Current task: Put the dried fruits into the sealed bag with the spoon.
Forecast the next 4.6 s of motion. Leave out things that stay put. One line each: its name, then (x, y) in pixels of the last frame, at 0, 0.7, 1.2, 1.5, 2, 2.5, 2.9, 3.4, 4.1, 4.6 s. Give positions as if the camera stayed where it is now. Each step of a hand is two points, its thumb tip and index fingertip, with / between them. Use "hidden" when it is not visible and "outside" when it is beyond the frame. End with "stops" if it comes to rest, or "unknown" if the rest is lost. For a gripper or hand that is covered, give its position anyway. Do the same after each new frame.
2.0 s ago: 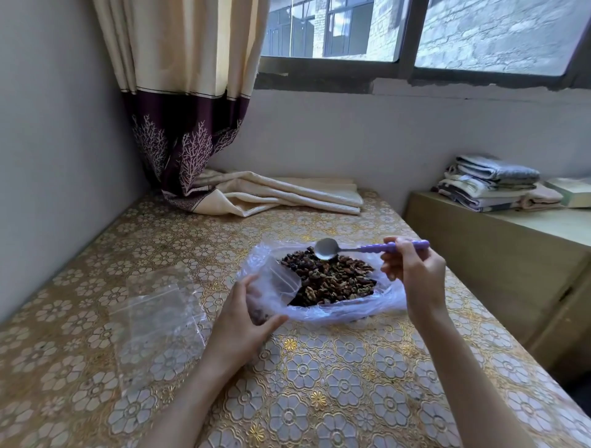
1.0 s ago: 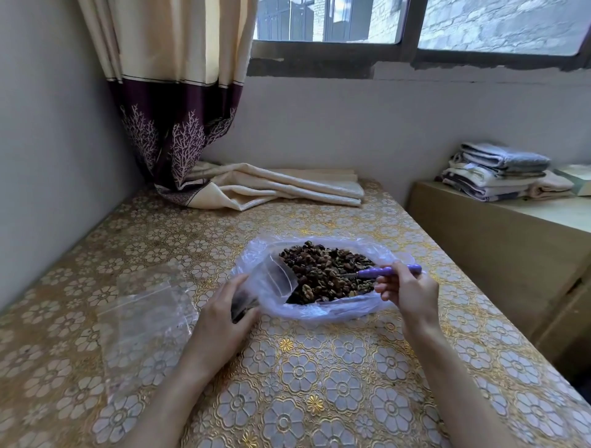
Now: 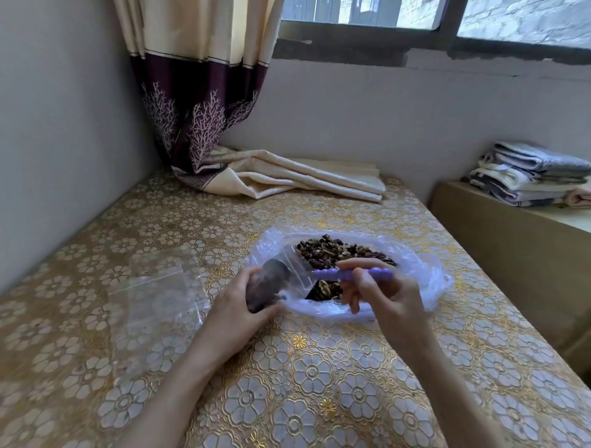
metal spoon with purple handle: (325, 274) (398, 253) (380, 265) (387, 265) (375, 256) (315, 262) (349, 250) (411, 261) (412, 270) (406, 274)
small clear zip bag: (275, 282) (279, 283) (278, 283) (278, 283) (276, 281) (262, 281) (272, 284) stops
right hand: (349, 269)/(339, 268) (423, 254)/(413, 251) (403, 258)/(385, 266) (420, 255)/(402, 269) (418, 248)/(398, 257) (334, 251)/(321, 253) (388, 237)/(371, 242) (434, 250)/(421, 256) (443, 257)/(423, 265) (432, 261)/(417, 274)

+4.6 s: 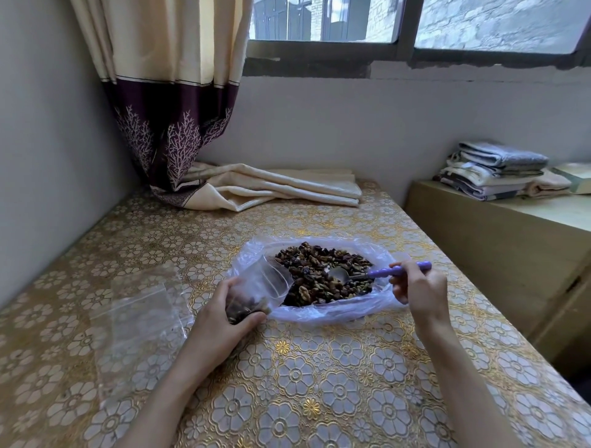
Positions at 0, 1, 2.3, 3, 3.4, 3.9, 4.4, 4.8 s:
metal spoon with purple handle: (379, 273) (373, 265) (355, 237) (365, 265) (348, 265) (355, 260) (325, 258) (286, 256)
small clear zip bag: (257, 293) (256, 293) (255, 292) (255, 291) (254, 291) (254, 291) (249, 291) (234, 293)
left hand: (268, 314)/(247, 277) (267, 314)/(246, 279) (267, 314)/(247, 278) (265, 313)/(247, 279) (267, 312)/(248, 278) (265, 314)/(248, 278) (264, 308)/(247, 287) (254, 299)/(239, 283)
right hand: (401, 259)/(389, 272) (402, 255)/(387, 267) (389, 221)/(373, 231) (387, 244)/(368, 262) (367, 257)/(350, 268) (380, 259)/(366, 264) (357, 245)/(342, 257) (315, 252)/(300, 246)

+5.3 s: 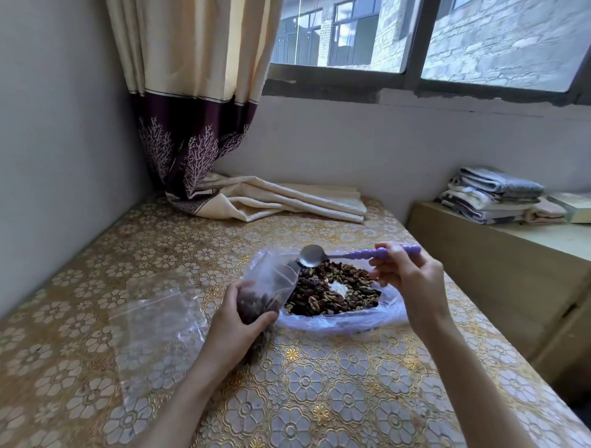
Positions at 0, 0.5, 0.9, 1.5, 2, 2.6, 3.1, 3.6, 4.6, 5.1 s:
metal spoon with purple handle: (358, 255) (369, 276) (349, 275) (360, 272) (333, 259) (305, 261) (366, 265) (365, 282) (356, 286) (362, 279)
small clear zip bag: (262, 297) (264, 299) (263, 299) (262, 296) (259, 298) (247, 298) (239, 302) (245, 304) (254, 300) (255, 301)
left hand: (278, 314)/(259, 283) (276, 317)/(253, 292) (281, 326)/(244, 279) (267, 317)/(250, 284) (268, 311)/(249, 288) (267, 304)/(247, 285) (251, 292)/(245, 292) (259, 296)/(256, 290) (270, 309)/(255, 289) (270, 308)/(256, 287)
right hand: (389, 245)/(376, 250) (385, 260)/(372, 273) (362, 269)/(353, 277) (386, 271)/(376, 274) (362, 248)/(349, 257) (332, 260)/(320, 255) (394, 254)/(382, 261) (383, 278)/(373, 280) (378, 278)/(363, 284) (388, 274)/(372, 284)

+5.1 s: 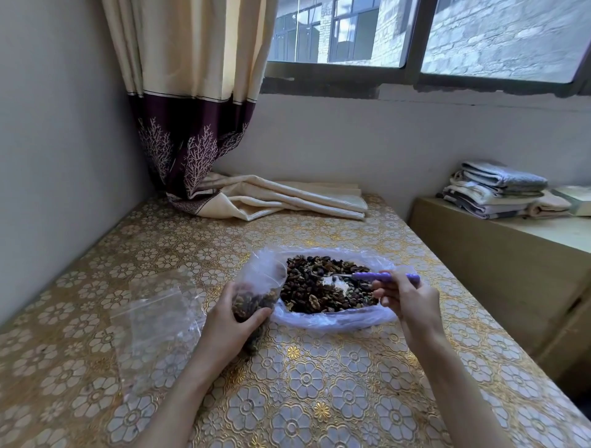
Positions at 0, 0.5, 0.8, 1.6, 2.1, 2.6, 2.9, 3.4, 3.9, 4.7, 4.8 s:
metal spoon with purple handle: (362, 276) (331, 255) (302, 263) (393, 277) (368, 288) (364, 289) (367, 286) (360, 257) (304, 259) (369, 292) (365, 299)
right hand: (388, 271)/(372, 281) (364, 244)/(349, 251) (329, 261)/(317, 256) (410, 272)/(402, 270) (388, 282)/(375, 287) (383, 285)/(371, 290) (391, 284)/(379, 290) (389, 252)/(377, 258) (327, 252)/(316, 250) (391, 282)/(386, 287) (387, 291)/(384, 300)

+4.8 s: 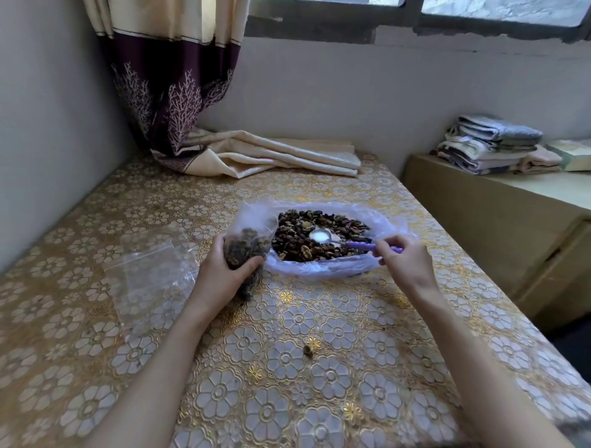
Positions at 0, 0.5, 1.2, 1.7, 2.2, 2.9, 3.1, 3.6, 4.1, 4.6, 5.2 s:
metal spoon with purple handle: (356, 244) (341, 247) (341, 247) (341, 247) (353, 247) (350, 213) (329, 218) (345, 208) (313, 191) (318, 190) (364, 217)
small clear zip bag: (247, 246) (247, 247) (248, 246) (249, 248) (247, 247) (249, 247) (248, 247) (249, 247) (249, 247) (249, 246) (233, 246)
left hand: (264, 256)/(242, 237) (263, 255)/(240, 237) (263, 255)/(241, 237) (263, 256)/(243, 235) (263, 256)/(241, 232) (263, 257)/(244, 238) (263, 256)/(244, 236) (265, 256)/(247, 237) (267, 254)/(249, 239) (266, 253)/(243, 232) (249, 237)/(238, 224)
right hand: (377, 239)/(374, 247) (294, 331)/(299, 322) (293, 229)/(298, 233) (298, 198)/(294, 196) (368, 258)/(389, 256) (373, 203)/(366, 213) (351, 218)/(342, 224) (378, 210)/(366, 219) (348, 201)/(336, 207) (353, 212)/(346, 203) (389, 217)/(381, 218)

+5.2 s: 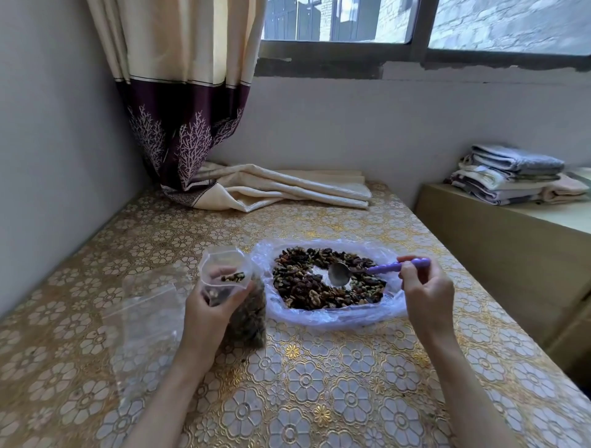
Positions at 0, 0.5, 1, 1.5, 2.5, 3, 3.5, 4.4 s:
metal spoon with purple handle: (377, 270) (344, 278) (358, 271) (355, 259) (309, 245) (376, 257) (377, 274) (373, 254)
small clear zip bag: (235, 297) (234, 303) (246, 297) (252, 301) (261, 303) (243, 294) (250, 297) (272, 298)
left hand: (252, 288)/(242, 271) (252, 292)/(248, 273) (257, 297)/(235, 257) (264, 330)/(254, 263) (281, 321)/(263, 279) (265, 307)/(246, 270) (278, 336)/(253, 267) (295, 328)/(273, 280)
right hand: (404, 262)/(396, 263) (370, 270)/(362, 275) (390, 264)/(379, 271) (391, 251)/(380, 259) (351, 243)/(341, 238) (407, 244)/(396, 245) (405, 253)/(393, 262) (412, 241)/(400, 247)

